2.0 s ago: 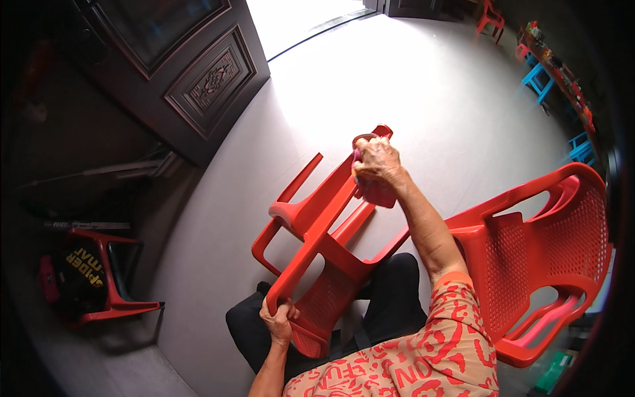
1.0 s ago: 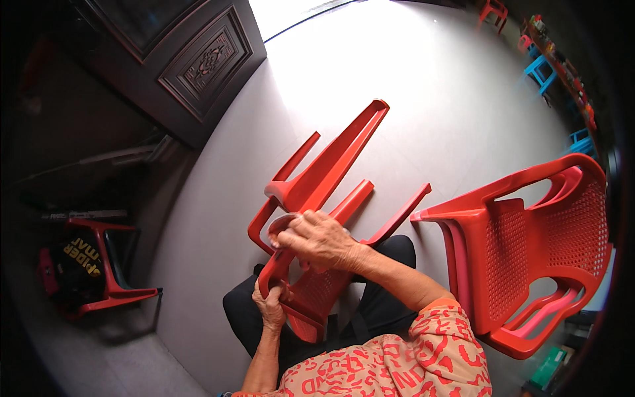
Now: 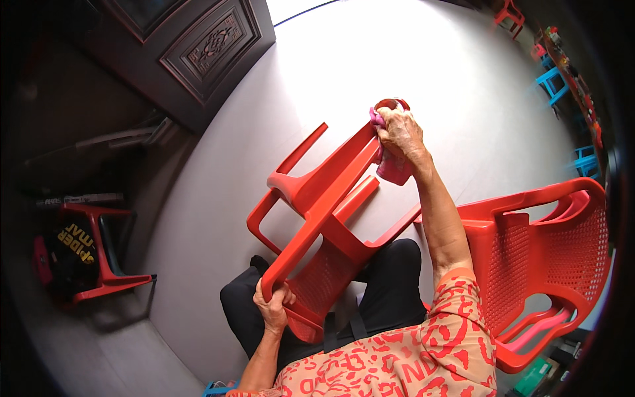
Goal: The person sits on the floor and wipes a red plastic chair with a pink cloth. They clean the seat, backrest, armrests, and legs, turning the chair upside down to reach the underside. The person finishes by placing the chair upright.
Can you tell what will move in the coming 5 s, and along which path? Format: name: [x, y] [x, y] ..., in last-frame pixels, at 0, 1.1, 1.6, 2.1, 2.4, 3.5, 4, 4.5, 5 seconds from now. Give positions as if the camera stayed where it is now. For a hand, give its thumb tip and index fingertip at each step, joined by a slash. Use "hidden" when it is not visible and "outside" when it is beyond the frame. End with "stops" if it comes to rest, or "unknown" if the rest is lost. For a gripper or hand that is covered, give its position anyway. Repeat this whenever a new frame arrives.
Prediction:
red plastic armchair: [325, 220] [314, 226] [316, 222] [304, 219] [308, 210] [296, 204] [281, 222] [268, 238] [276, 236]
pink patterned cloth: [391, 151] [333, 233] [348, 241] [343, 230] [333, 270] [332, 254] [271, 298] [290, 255] [279, 303]
left hand: [284, 287]/[281, 278] [279, 282]/[276, 276] [313, 310]/[311, 304] [291, 287]/[293, 287] [281, 265]/[286, 268] [312, 322]/[307, 307] [259, 344]/[258, 334] [254, 344]/[255, 337] [247, 333]/[246, 326]
right hand: [377, 124]/[379, 119] [341, 231]/[344, 213] [349, 238]/[350, 219] [346, 237]/[348, 220] [336, 255]/[344, 249] [321, 223]/[330, 218] [263, 287]/[260, 274] [286, 233]/[291, 216] [277, 287]/[273, 278]

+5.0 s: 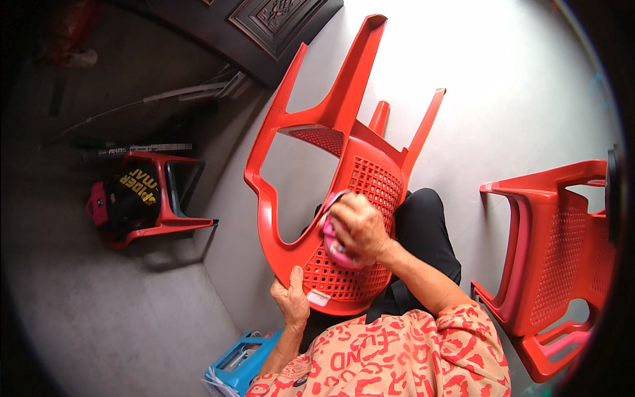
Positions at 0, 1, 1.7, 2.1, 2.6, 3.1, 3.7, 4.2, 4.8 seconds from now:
red plastic armchair: [342, 171] [332, 175] [336, 173] [331, 168] [338, 168] [331, 168] [339, 178] [340, 188] [343, 191]
pink patterned cloth: [335, 238] [308, 273] [307, 258] [354, 170] [395, 187] [348, 158] [387, 195] [376, 265] [384, 253]
left hand: [296, 268]/[297, 261] [280, 264]/[300, 264] [288, 261]/[294, 253] [285, 263]/[288, 260] [282, 267]/[285, 264] [281, 267]/[285, 265] [280, 261]/[281, 254] [276, 265]/[280, 255] [358, 287]/[357, 275]
right hand: [336, 221]/[334, 210] [306, 270]/[296, 255] [309, 254]/[302, 239] [356, 149]/[354, 140] [392, 163]/[391, 164] [349, 134]/[347, 130] [389, 181]/[389, 174] [377, 253]/[378, 243] [385, 232]/[384, 224]

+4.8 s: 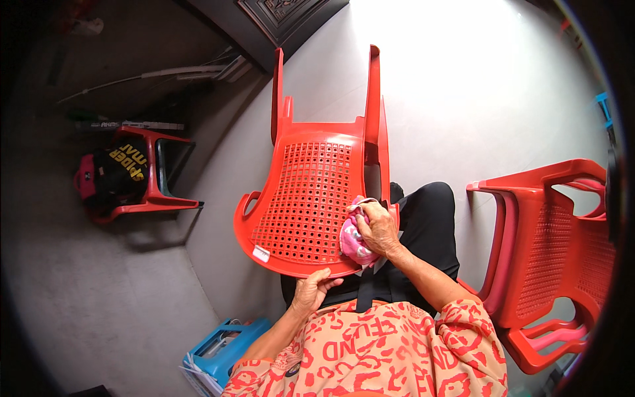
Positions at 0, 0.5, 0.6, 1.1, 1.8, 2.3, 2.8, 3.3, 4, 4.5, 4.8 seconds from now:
red plastic armchair: [317, 171] [316, 178] [317, 180] [314, 181] [305, 188] [304, 188] [299, 194] [297, 193] [294, 196] [298, 191] [306, 185]
pink patterned cloth: [355, 236] [351, 180] [353, 174] [346, 233] [335, 195] [304, 181] [292, 181] [272, 197] [280, 187] [262, 232] [307, 231]
left hand: [326, 270]/[327, 258] [321, 277]/[320, 261] [321, 277]/[319, 259] [315, 277]/[311, 255] [311, 280]/[303, 259] [314, 286]/[307, 266] [308, 274]/[301, 258] [301, 268]/[289, 251] [306, 268]/[296, 251] [302, 268]/[289, 249] [297, 269]/[286, 247]
right hand: [357, 215]/[356, 206] [348, 152]/[354, 149] [348, 150]/[354, 146] [355, 252]/[351, 221] [342, 201]/[332, 182] [314, 189]/[300, 177] [298, 191]/[287, 183] [281, 206]/[270, 199] [265, 193]/[262, 188] [262, 246]/[252, 240] [311, 248]/[299, 236]

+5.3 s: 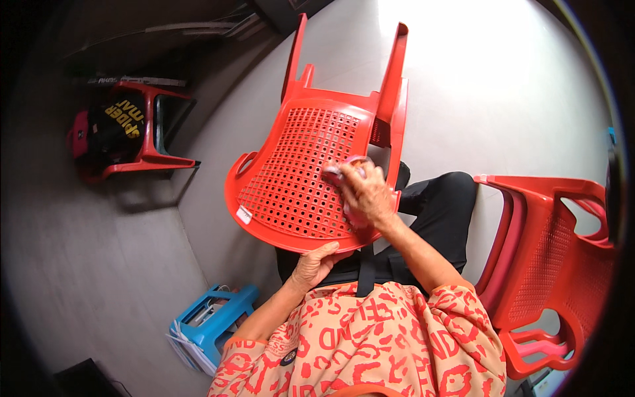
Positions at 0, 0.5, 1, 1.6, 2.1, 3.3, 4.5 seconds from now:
red plastic armchair: [317, 147] [325, 148] [325, 145] [322, 149] [304, 151] [329, 163] [386, 20]
pink patterned cloth: [347, 187] [384, 217] [392, 198] [385, 227] [336, 188] [381, 239] [475, 126]
left hand: [333, 244]/[334, 223] [320, 247]/[325, 227] [315, 245]/[323, 231] [316, 246]/[319, 225] [324, 246]/[326, 225] [308, 245]/[329, 218] [264, 65]/[262, 66]
right hand: [345, 185]/[342, 166] [383, 225]/[376, 215] [385, 193]/[380, 187] [375, 221]/[378, 215] [339, 191]/[334, 186] [386, 222]/[396, 210] [480, 99]/[478, 97]

